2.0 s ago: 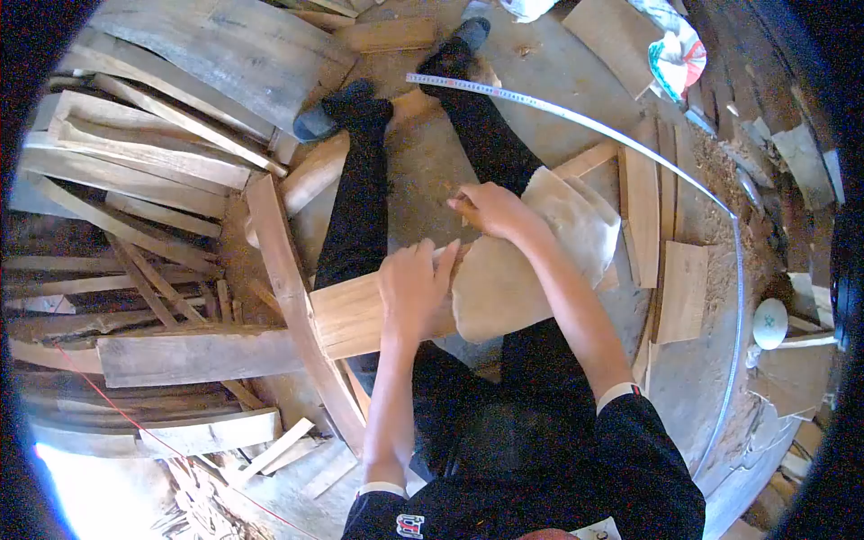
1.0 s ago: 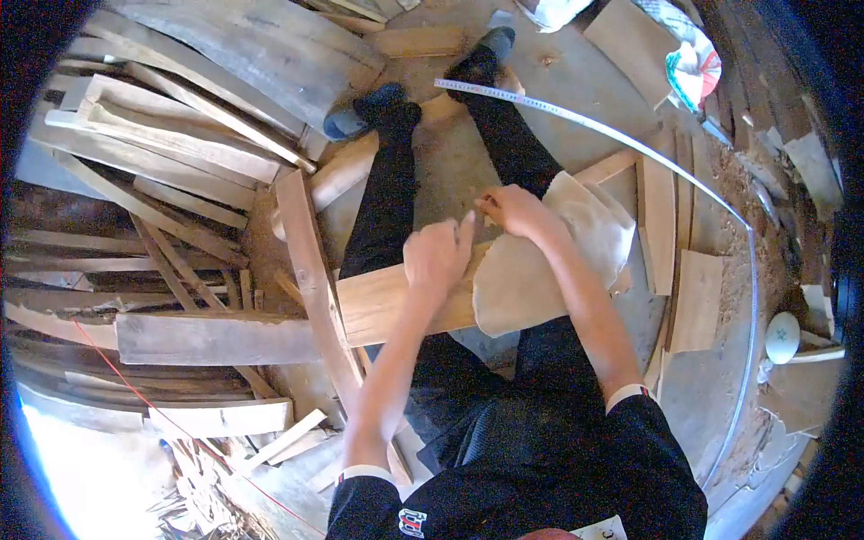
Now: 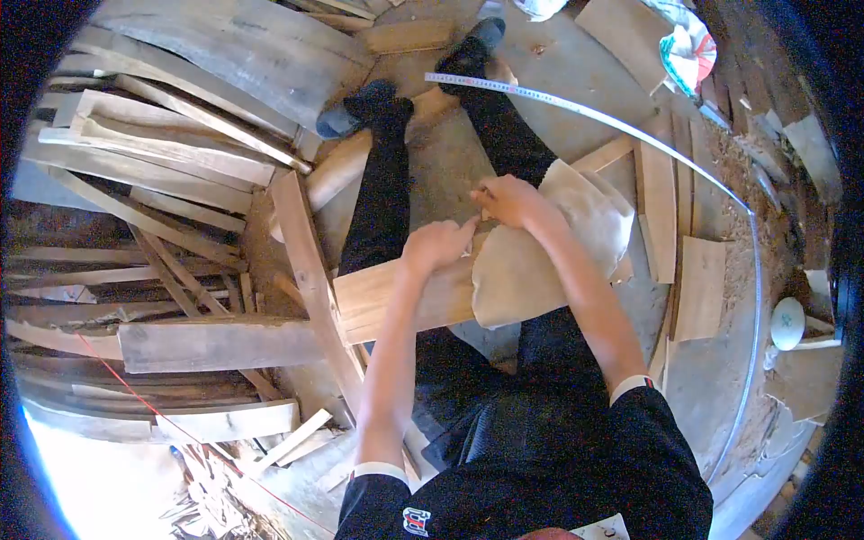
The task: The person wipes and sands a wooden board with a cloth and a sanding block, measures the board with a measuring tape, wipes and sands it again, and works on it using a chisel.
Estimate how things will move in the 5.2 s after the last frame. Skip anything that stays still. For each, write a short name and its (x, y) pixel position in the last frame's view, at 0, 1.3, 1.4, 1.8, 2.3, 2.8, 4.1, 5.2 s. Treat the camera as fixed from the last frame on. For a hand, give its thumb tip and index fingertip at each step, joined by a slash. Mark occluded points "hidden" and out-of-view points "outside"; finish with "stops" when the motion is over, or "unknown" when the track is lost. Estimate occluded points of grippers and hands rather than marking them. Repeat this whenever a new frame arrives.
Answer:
small sandpaper piece: (464, 250) (462, 250) (461, 255) (461, 250) hidden hidden hidden (324, 300)
left hand: (474, 221)/(455, 246) (479, 240)/(458, 228) (479, 256)/(458, 231) (476, 256)/(457, 223) (456, 246)/(453, 239) (401, 255)/(398, 254) (467, 257)/(452, 234) (332, 312)/(327, 303)

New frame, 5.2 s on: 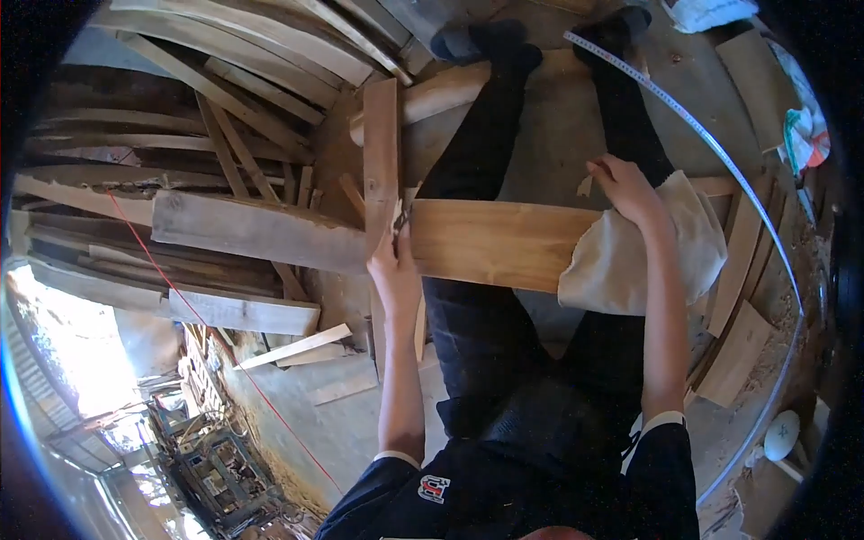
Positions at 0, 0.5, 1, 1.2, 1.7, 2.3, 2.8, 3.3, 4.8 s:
light brown wooden board: (547, 248) (548, 247) (549, 248) (550, 248) (553, 248) (559, 239) (559, 251) (564, 237) (571, 248)
beige cloth: (637, 251) (638, 250) (639, 250) (639, 249) (640, 249) (657, 247) (644, 254) (661, 273) hidden
small sandpaper piece: (401, 216) (403, 203) (492, 270) (429, 261) (516, 273) (553, 258) (419, 234) (544, 262) (674, 272)
left hand: (406, 232)/(402, 220) (402, 209)/(406, 202) (487, 298)/(504, 265) (444, 287)/(451, 253) (517, 306)/(525, 265) (591, 325)/(593, 261) (450, 255)/(415, 220) (553, 309)/(560, 277) (662, 302)/(678, 256)
right hand: (592, 165)/(599, 165) (594, 163)/(600, 164) (591, 165)/(600, 169) (591, 165)/(602, 170) (592, 163)/(603, 169) (592, 159)/(603, 166) (589, 164)/(603, 174) (641, 173)/(629, 168) (692, 324)/(695, 314)

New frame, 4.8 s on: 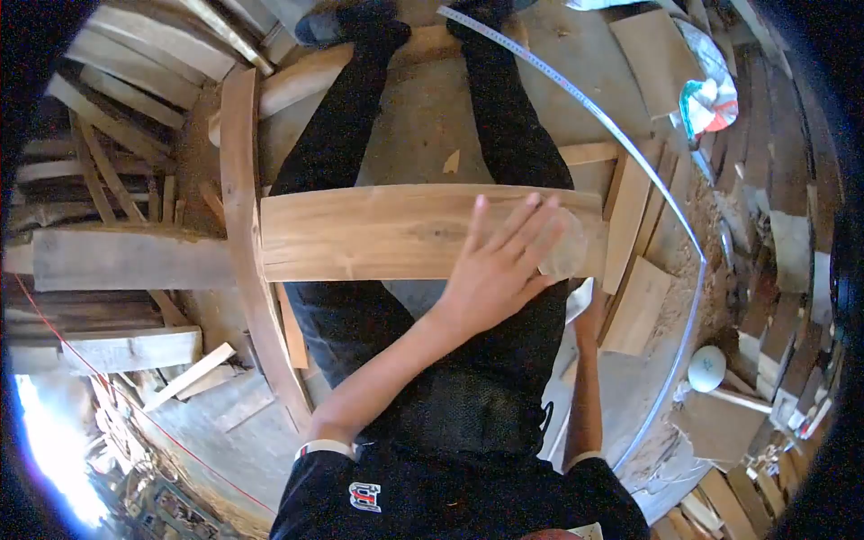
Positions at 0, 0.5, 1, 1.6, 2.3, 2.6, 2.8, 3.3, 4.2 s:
light brown wooden board: (435, 232) (437, 229) (446, 233) (462, 231) (434, 231) (425, 225) (419, 223) (386, 227) (440, 228)
small sandpaper piece: (558, 244) (579, 225) (600, 246) hidden hidden hidden hidden hidden hidden
measuring tape: (621, 138) (621, 138) (621, 138) (621, 138) (610, 140) (575, 136) (486, 214) (409, 256) (493, 235)
left hand: (548, 276)/(560, 227) (484, 304)/(493, 299) (453, 287)/(463, 279) (467, 282)/(476, 276) (472, 284)/(482, 274) (474, 288)/(476, 275) (471, 292)/(472, 278) (231, 208)/(217, 208) (281, 160)/(276, 164)
right hand: (584, 287)/(586, 276) (504, 204)/(533, 158) (600, 259)/(599, 245) (623, 194)/(637, 187) (599, 136)/(602, 136) (620, 169)/(615, 156) (550, 230)/(550, 197) (541, 246)/(534, 205) (639, 204)/(631, 200)

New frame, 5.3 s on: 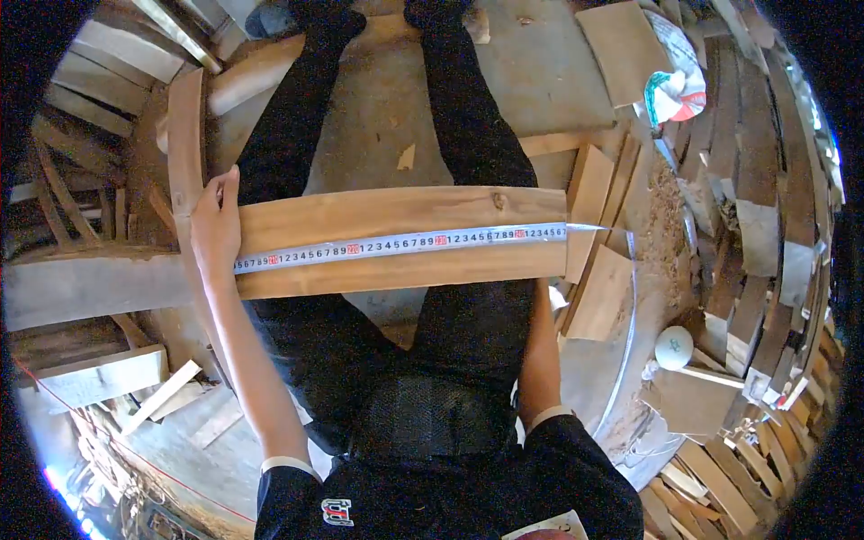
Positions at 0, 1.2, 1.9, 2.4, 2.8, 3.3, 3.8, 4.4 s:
light brown wooden board: (405, 236) hidden (402, 234) (397, 235) (377, 241) stops
measuring tape: (459, 238) (458, 237) (456, 238) (452, 237) (599, 196) (463, 194) (398, 312) (447, 383)
right hand: (566, 222)/(554, 211) (560, 221)/(549, 209) (561, 220)/(549, 208) (571, 221)/(561, 208) (601, 244)/(579, 241) (573, 254)/(570, 254) (557, 296)/(556, 311) (544, 248)/(542, 252)

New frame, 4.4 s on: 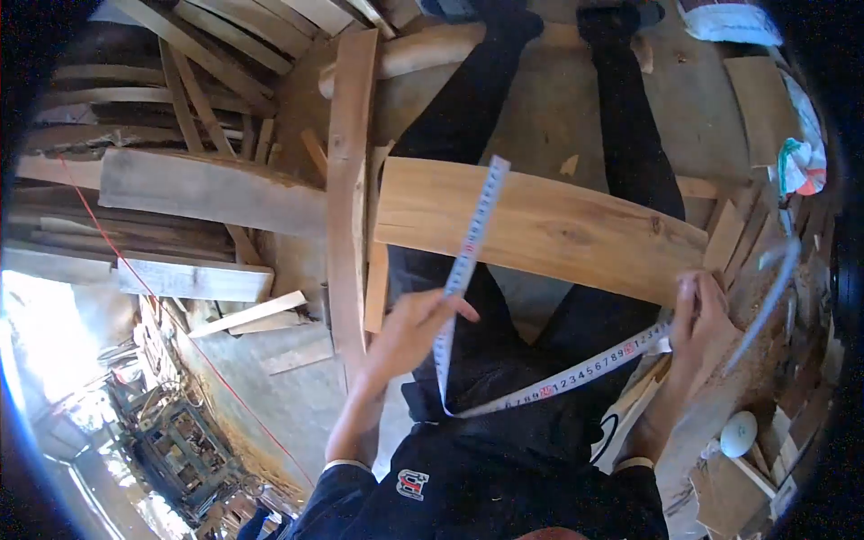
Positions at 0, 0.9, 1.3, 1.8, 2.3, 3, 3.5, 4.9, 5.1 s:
measuring tape: (581, 374) (577, 325) (578, 324) (577, 324) (582, 324) (630, 296) (633, 294) (634, 338) (656, 338)
left hand: (457, 302)/(468, 314) (471, 280)/(496, 295) (472, 283)/(494, 298) (475, 280)/(496, 303) (484, 277)/(495, 304) (558, 285)/(558, 309) (570, 287)/(576, 301) (625, 250)/(603, 169) (665, 274)/(650, 187)
right hand: (689, 276)/(684, 281) (655, 215)/(660, 224) (654, 215)/(659, 219) (652, 212)/(658, 220) (652, 211)/(657, 218) (632, 225)/(649, 206) (648, 232)/(670, 230) (630, 343)/(619, 358) (647, 350)/(641, 364)

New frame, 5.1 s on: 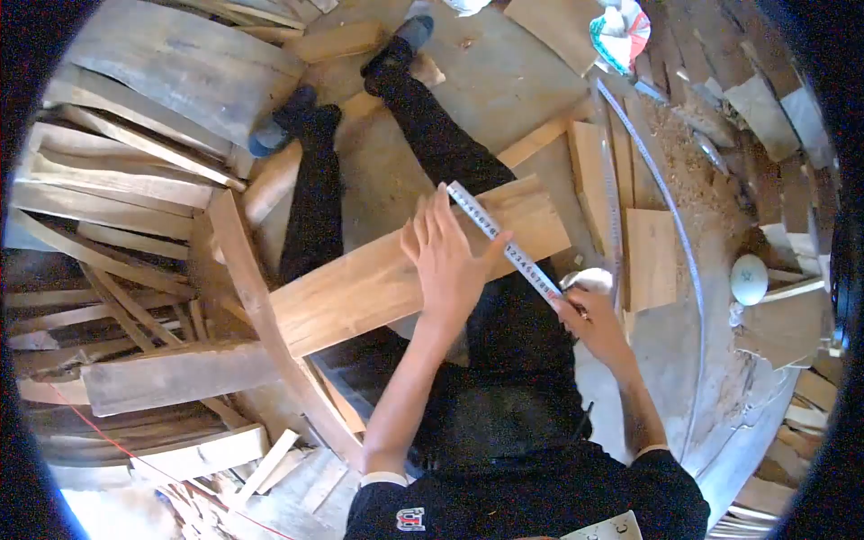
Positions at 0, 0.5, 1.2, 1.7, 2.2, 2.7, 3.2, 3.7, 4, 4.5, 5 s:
measuring tape: (547, 289) (548, 282) (543, 283) (541, 283) (539, 282) (537, 283) (538, 284) (524, 237) (525, 233) (524, 236) (650, 268)
left hand: (508, 237)/(438, 187) (527, 235)/(466, 183) (527, 243)/(491, 189) (529, 244)/(495, 185) (527, 241)/(495, 185) (528, 243)/(495, 184) (529, 244)/(495, 186) (532, 241)/(497, 185) (530, 241)/(503, 184) (530, 246)/(502, 191) (526, 269)/(518, 242)
right hand: (556, 303)/(565, 316) (560, 300)/(563, 313) (554, 306)/(560, 313) (544, 307)/(556, 310) (542, 305)/(549, 293) (538, 305)/(545, 273) (541, 310)/(539, 270) (518, 306)/(538, 255) (511, 309)/(537, 256) (524, 308)/(537, 261) (572, 325)/(545, 290)

